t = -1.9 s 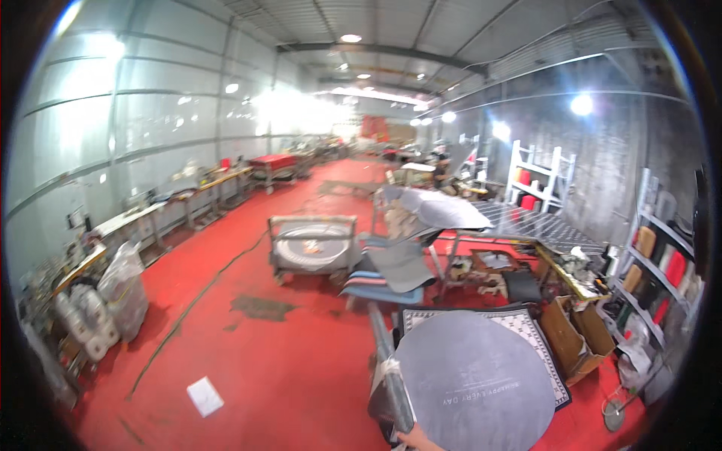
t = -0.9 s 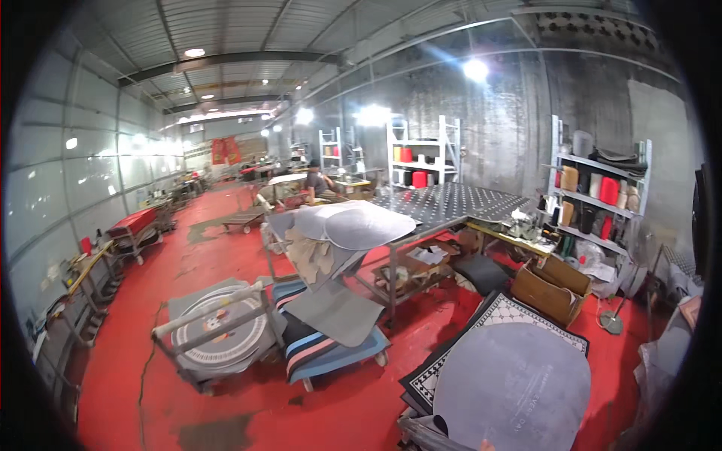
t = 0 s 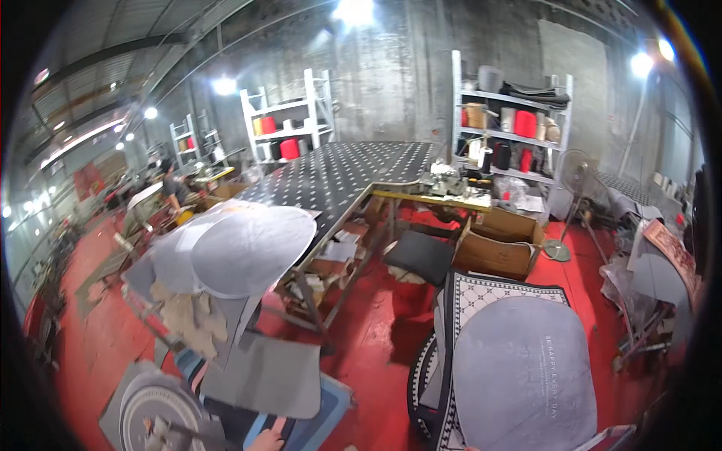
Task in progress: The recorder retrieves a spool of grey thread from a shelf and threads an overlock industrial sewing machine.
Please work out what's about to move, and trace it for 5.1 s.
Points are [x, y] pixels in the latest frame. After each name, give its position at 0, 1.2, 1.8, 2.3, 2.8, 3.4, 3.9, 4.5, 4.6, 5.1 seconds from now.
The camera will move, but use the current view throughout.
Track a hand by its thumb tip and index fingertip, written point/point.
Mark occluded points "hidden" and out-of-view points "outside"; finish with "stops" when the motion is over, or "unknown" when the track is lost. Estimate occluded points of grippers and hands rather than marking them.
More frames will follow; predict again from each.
grey oval mat with white edge: [254, 250] [254, 250] [317, 187] [358, 149] [393, 163] [400, 158] [411, 147] stops
left hand: [284, 443]/[280, 441] [294, 242]/[290, 247] unknown
right hand: [452, 433]/[457, 431] [437, 288]/[438, 292] [415, 219]/[415, 221] [482, 209]/[484, 211] [482, 205]/[489, 207] [478, 199]/[479, 199] [472, 209]/[474, 209] [450, 225]/[451, 225] [449, 221]/[450, 221] [444, 227]/[445, 226]

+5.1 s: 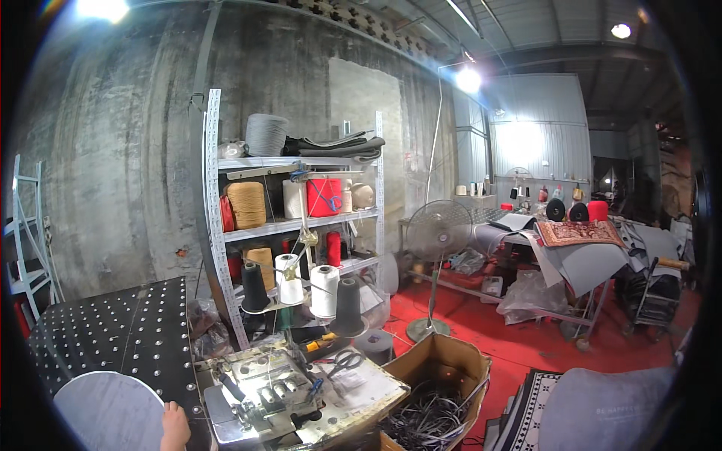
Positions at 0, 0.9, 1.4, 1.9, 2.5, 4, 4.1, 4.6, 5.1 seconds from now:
grey thread chain: hidden [163, 434] hidden hidden outside hidden outside outside outside
left hand: [184, 421]/[182, 418] [127, 428]/[124, 422] unknown
right hand: outside outside outside outside outside outside outside/[218, 449] [220, 450]/[214, 442] [221, 443]/[217, 434]

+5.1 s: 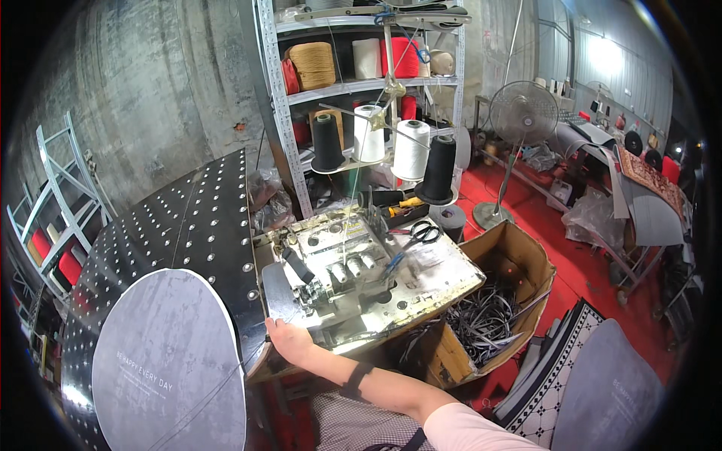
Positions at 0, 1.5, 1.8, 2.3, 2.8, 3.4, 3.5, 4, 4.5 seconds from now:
green thread snips: hidden hidden hidden [361, 312] [384, 309] [343, 308] [338, 307] [341, 311] hidden
grey thread chain: [220, 389] [211, 412] [218, 401] [226, 396] stops
white thread strand: hidden hidden hidden hidden hidden hidden hidden [333, 308] [330, 337]
sewing machine front cover: [344, 304] [344, 304] [344, 304] [348, 308] [356, 321] hidden hidden hidden [351, 326]
left hand: outside [138, 450]/[133, 448] [184, 421]/[181, 406] [349, 328]/[326, 310] [359, 341]/[340, 319] [369, 383]/[362, 371] [362, 390]/[357, 382] [348, 394]/[349, 389] [336, 362]/[345, 360]
right hand: [276, 334]/[272, 323] [269, 374]/[256, 356] [327, 367]/[313, 349] [357, 311]/[359, 295] [375, 311]/[370, 305] [328, 313]/[331, 305] [325, 312]/[328, 306] [343, 313]/[346, 318] [360, 365]/[360, 365]

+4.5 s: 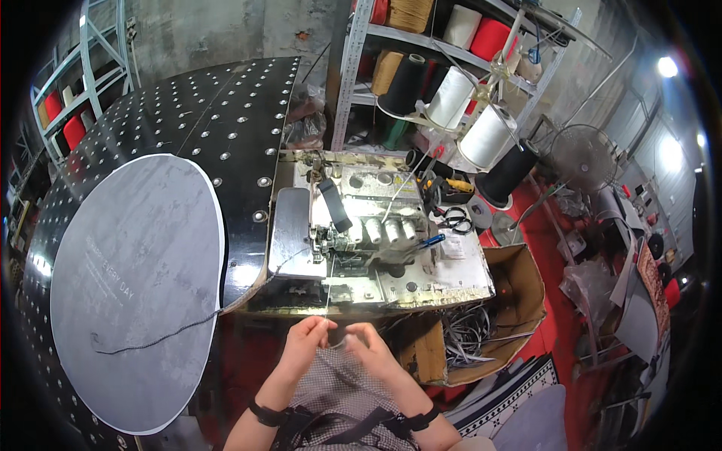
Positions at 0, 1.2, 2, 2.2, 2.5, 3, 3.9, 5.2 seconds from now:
green thread snips: hidden hidden [339, 346] hidden hidden hidden hidden [436, 278]
blue-handled tool: [431, 241] [431, 241] [431, 241] [431, 241] [431, 241] [431, 241] [431, 241] [378, 346]
white thread strand: [328, 293] [330, 306] [327, 311] [327, 313] [327, 312] [327, 312] [327, 309] [334, 309]
left hand: [325, 323]/[335, 325] [326, 376]/[329, 381] [322, 378]/[327, 383] [321, 381]/[327, 386] [318, 381]/[327, 390] [317, 381]/[326, 389] [306, 354]/[311, 356] [325, 370]/[326, 373]
right hand: [349, 336]/[348, 334] [337, 341]/[342, 348] [326, 347]/[321, 350] [334, 341]/[336, 347] [332, 352]/[334, 354] [324, 350]/[329, 353] [422, 285]/[435, 265] [384, 359]/[385, 349]

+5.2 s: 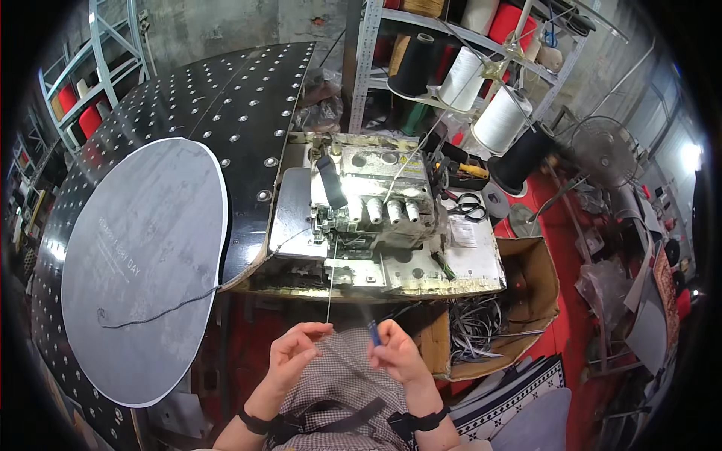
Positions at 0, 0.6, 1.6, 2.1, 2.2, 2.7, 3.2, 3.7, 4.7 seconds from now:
blue-handled tool: [373, 333] hidden [333, 348] [416, 249] [430, 201] hidden hidden hidden hidden
white thread strand: [331, 291] [333, 286] [335, 287] [336, 285] [335, 287] [332, 284] [339, 281] [348, 273] [346, 268]
left hand: [316, 353]/[318, 356] [319, 357]/[318, 361] [321, 359]/[319, 363] [317, 360]/[318, 361] [314, 361]/[315, 363] [304, 348]/[303, 354] [311, 348]/[312, 354] [319, 343]/[324, 348] [315, 329]/[322, 331]
right hand: [380, 346]/[382, 337] [349, 357]/[335, 343] [343, 350]/[333, 344] [425, 251]/[424, 241] [430, 226]/[429, 220] [548, 367]/[566, 372] unknown

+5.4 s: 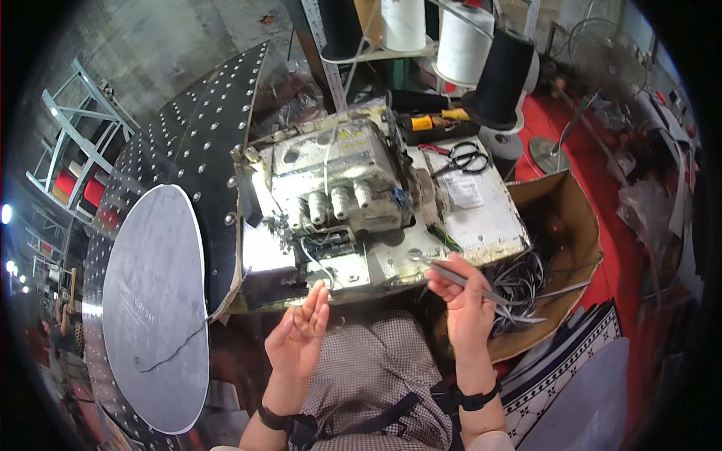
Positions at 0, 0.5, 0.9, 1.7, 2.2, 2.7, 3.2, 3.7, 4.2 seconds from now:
long metal tweezers: [457, 278] [384, 301] [363, 307] [319, 246] [318, 244] stops
left hand: [289, 316]/[297, 324] [286, 305]/[293, 310] [283, 308]/[289, 312] [258, 372]/[257, 370] [266, 408]/[265, 405] [268, 399]/[266, 394] [266, 400]/[267, 395] stops
right hand: [472, 275]/[452, 256] [368, 305]/[361, 287] [347, 307]/[336, 293] [313, 271]/[300, 253] [309, 269]/[299, 254] [304, 266]/[304, 260] [302, 266]/[301, 259] [305, 268]/[297, 251] [305, 270]/[297, 253]

